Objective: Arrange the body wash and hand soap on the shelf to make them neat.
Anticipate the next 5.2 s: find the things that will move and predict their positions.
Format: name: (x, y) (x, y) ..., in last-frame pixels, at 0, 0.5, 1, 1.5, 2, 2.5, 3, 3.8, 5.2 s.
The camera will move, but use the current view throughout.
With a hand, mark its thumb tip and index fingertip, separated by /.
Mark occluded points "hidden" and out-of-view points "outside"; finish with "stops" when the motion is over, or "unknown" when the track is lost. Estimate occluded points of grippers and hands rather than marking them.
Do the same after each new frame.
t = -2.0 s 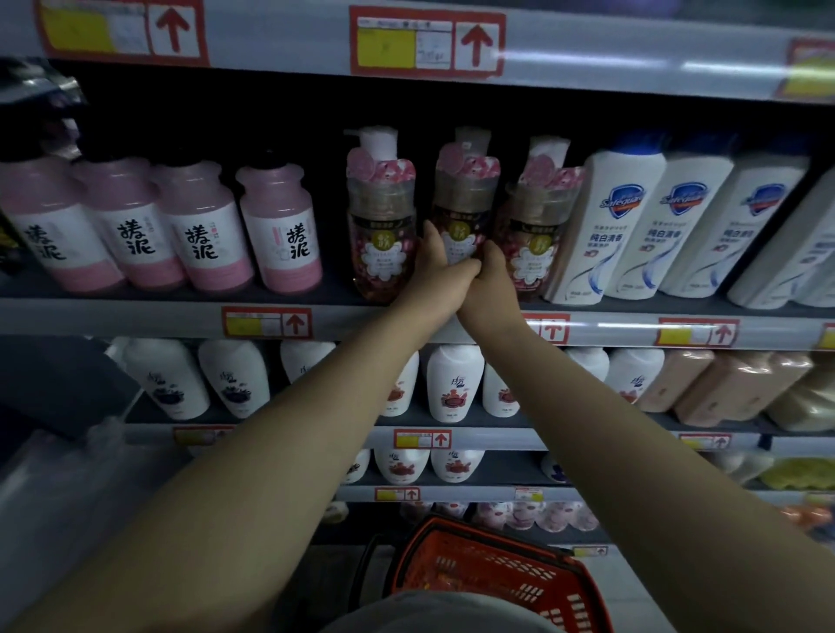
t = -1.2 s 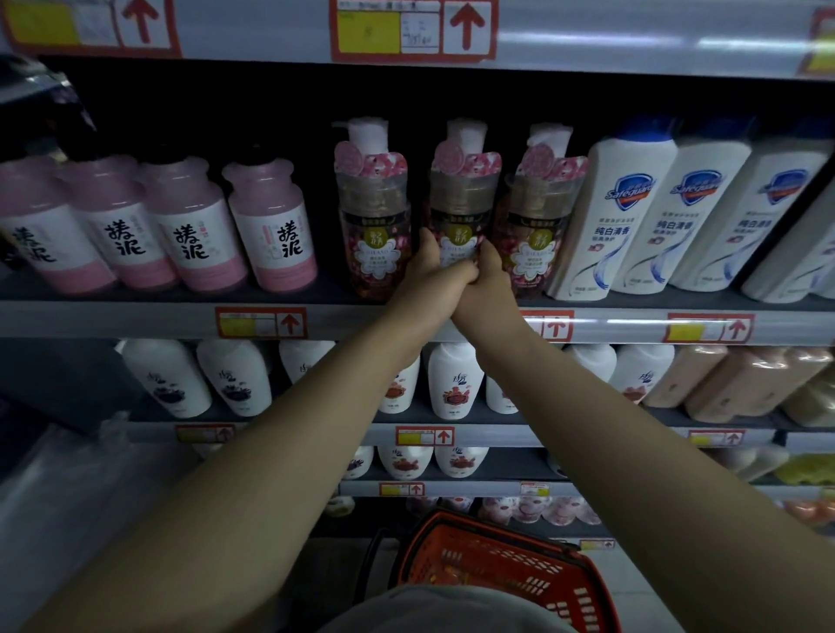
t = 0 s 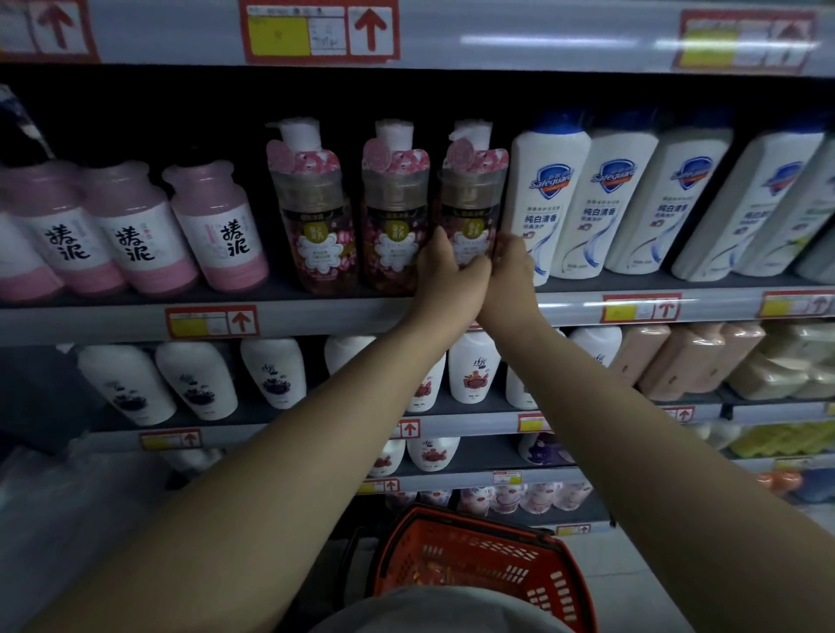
left hand: (487, 257)/(454, 224) (493, 265)/(458, 237) (486, 260)/(462, 232) (557, 257)/(520, 225) (587, 245)/(519, 223) (578, 252)/(518, 227) (643, 245)/(594, 213) (638, 242)/(579, 222) (709, 236)/(654, 225)
right hand: (454, 257)/(481, 239) (454, 269)/(477, 244) (445, 263)/(461, 247) (524, 257)/(557, 230) (524, 258)/(538, 243) (538, 261)/(555, 235) (593, 241)/(611, 215) (609, 246)/(602, 229) (654, 247)/(662, 228)

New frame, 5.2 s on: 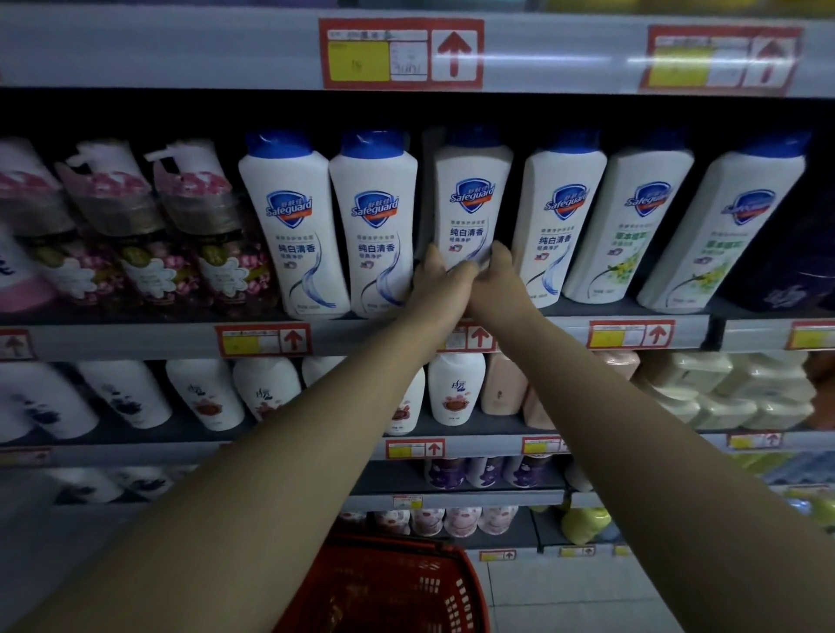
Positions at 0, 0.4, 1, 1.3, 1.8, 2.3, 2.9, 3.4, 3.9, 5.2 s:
white Safeguard bottle with blue label: (467, 213) (468, 221) (457, 224) stops
white Safeguard bottle with blue label: (555, 219) (555, 219) (555, 219) (555, 219) (555, 214) (536, 222) (530, 230) stops
white Safeguard bottle with green label: (629, 219) (629, 219) (629, 219) (629, 219) (629, 219) (629, 219) (629, 219) (624, 215) (623, 223) (585, 223)
white Safeguard bottle with green label: (723, 227) (723, 227) (723, 227) (723, 227) (723, 227) (723, 227) (723, 227) (723, 227) (723, 227) (677, 218)
left hand: (481, 264)/(457, 249) (471, 284)/(454, 266) (453, 288)/(446, 260) (500, 288)/(493, 265) (546, 268)/(548, 253) (543, 279)/(526, 260) (583, 282)/(557, 253) (658, 272)/(618, 256) (681, 274)/(630, 260) (741, 284)/(709, 263)
right hand: (455, 273)/(472, 252) (443, 293)/(464, 273) (428, 304)/(451, 293) (481, 301)/(532, 268) (535, 277)/(548, 255) (512, 288)/(526, 261) (557, 287)/(588, 261) (600, 278)/(623, 257) (624, 282)/(625, 269) (736, 269)/(706, 255)

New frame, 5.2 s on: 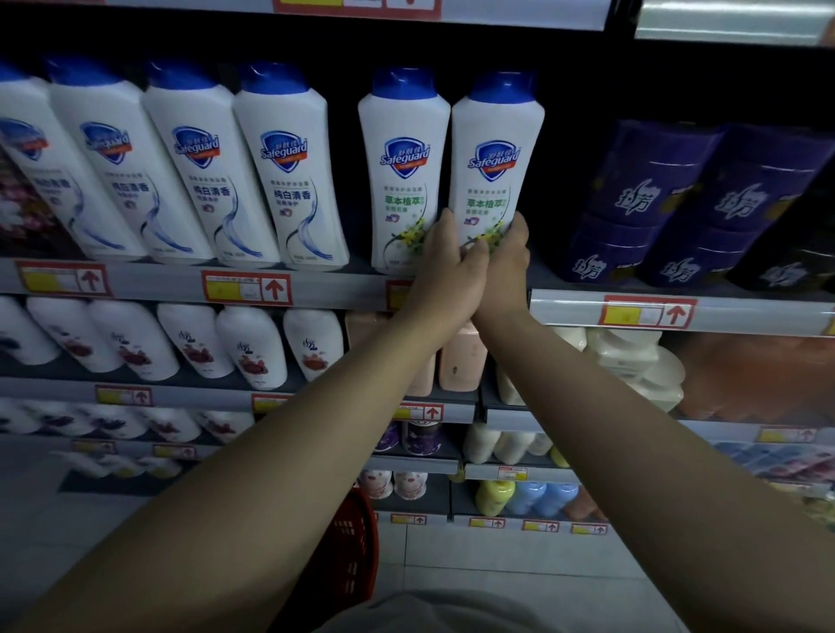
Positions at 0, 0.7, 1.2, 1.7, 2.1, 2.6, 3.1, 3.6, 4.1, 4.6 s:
white Safeguard bottle with green label: (492, 177) (487, 204) stops
peach pump bottle: (420, 373) (420, 373) (420, 373) (420, 373) (420, 373) (413, 358) stops
left hand: (485, 243)/(480, 223) (441, 247)/(442, 218) (409, 376)/(417, 336) (411, 400)/(405, 365) (396, 381)/(396, 360) (395, 386)/(385, 356) (396, 393)/(389, 358) (403, 402)/(391, 366) (464, 411)/(459, 365) (471, 402)/(456, 366)
right hand: (459, 224)/(489, 215) (455, 257)/(510, 230) (426, 386)/(468, 344) (434, 412)/(462, 377) (411, 389)/(431, 362) (417, 393)/(434, 362) (423, 391)/(433, 364) (426, 397)/(441, 370) (463, 382)/(492, 362) (459, 392)/(472, 372)

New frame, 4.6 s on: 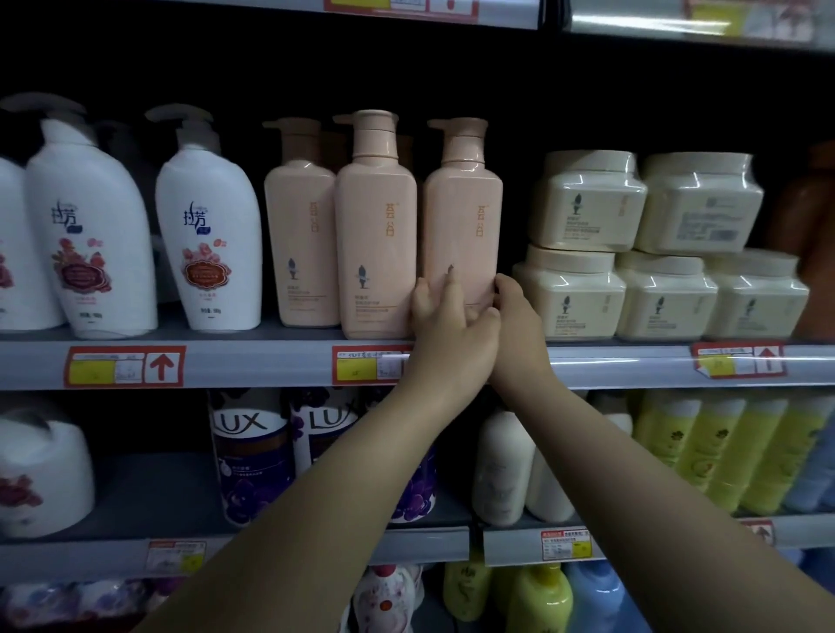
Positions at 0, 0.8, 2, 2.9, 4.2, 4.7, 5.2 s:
left hand: (486, 300)/(451, 259) (382, 302)/(353, 253) (281, 290)/(291, 251) (284, 295)/(290, 244) (261, 284)/(262, 243) (180, 306)/(186, 263) (159, 317)/(196, 284)
right hand: (461, 301)/(478, 277) (421, 274)/(450, 224) (285, 205)/(313, 166) (249, 182)/(304, 160) (245, 201)/(313, 166) (190, 316)/(213, 307) (126, 318)/(208, 296)

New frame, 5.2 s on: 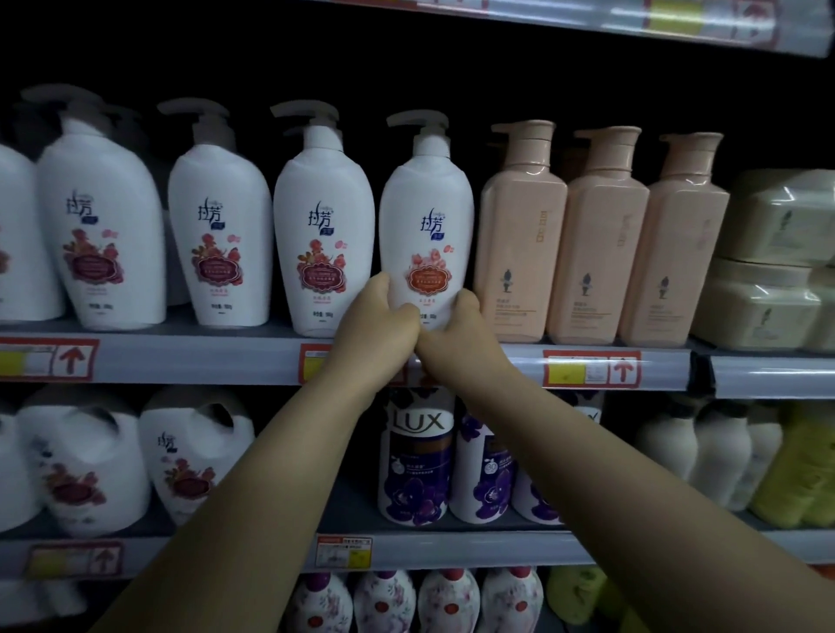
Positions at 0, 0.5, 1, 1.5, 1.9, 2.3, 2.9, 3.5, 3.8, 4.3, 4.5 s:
white pump bottle with red rose label: (221, 232) (221, 232) (221, 232) (221, 232) (221, 232) (221, 232) (221, 232) (228, 231) (238, 233) stops
left hand: (403, 318)/(425, 287) (412, 328)/(422, 278) (398, 336)/(410, 280) (414, 342)/(422, 310) (310, 305)/(316, 263) (293, 325)/(324, 293) (193, 285)/(182, 235) (192, 294)/(218, 264) (223, 280)/(215, 251) (254, 293)/(215, 246) (254, 295)/(217, 246)
right hand: (389, 318)/(431, 299) (400, 347)/(440, 297) (402, 362)/(446, 304) (407, 341)/(448, 297) (360, 321)/(384, 276) (325, 326)/(343, 299) (217, 299)/(239, 283) (207, 304)/(240, 284) (275, 292)/(305, 267) (321, 302)/(328, 314) (322, 302)/(333, 314)

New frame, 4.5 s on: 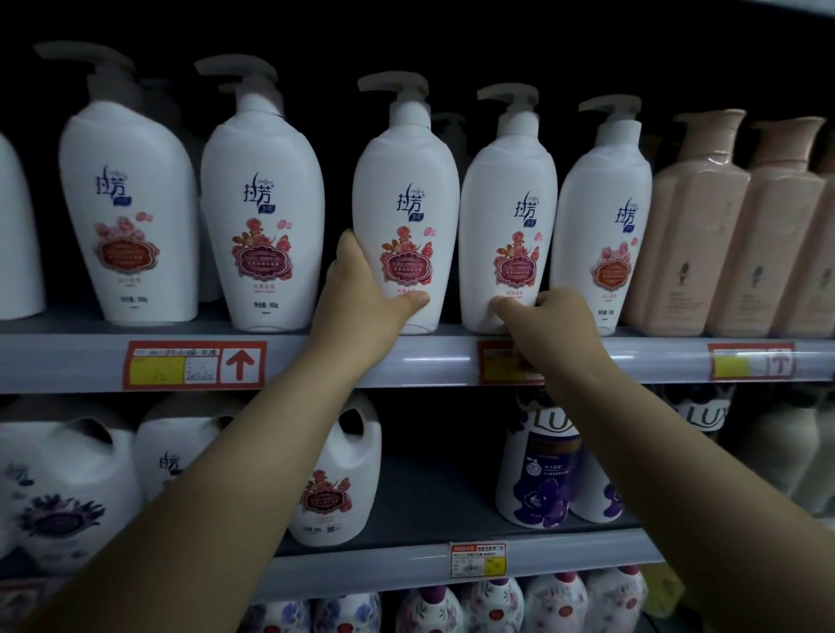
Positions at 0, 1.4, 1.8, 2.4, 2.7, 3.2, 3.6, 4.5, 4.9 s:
white pump bottle with red rose label: (262, 218) (275, 214) (297, 218) stops
white pump bottle with orange floral label: (129, 211) (129, 211) (129, 211) (129, 211) (129, 211) (129, 211) (134, 212) (175, 213) (165, 213)
left hand: (424, 290)/(373, 239) (252, 279)/(234, 223) (260, 289)/(275, 235) (290, 282)/(259, 234) (289, 290)/(259, 242) (269, 293)/(249, 239) (142, 274)/(67, 214) (109, 287)/(144, 275) (56, 282)/(84, 229)
right hand: (496, 296)/(500, 309) (279, 313)/(265, 327) (305, 321)/(300, 327) (324, 309)/(318, 316) (329, 304)/(318, 314) (331, 307)/(326, 302) (159, 300)/(171, 266) (165, 331)/(201, 271) (117, 296)/(129, 252)

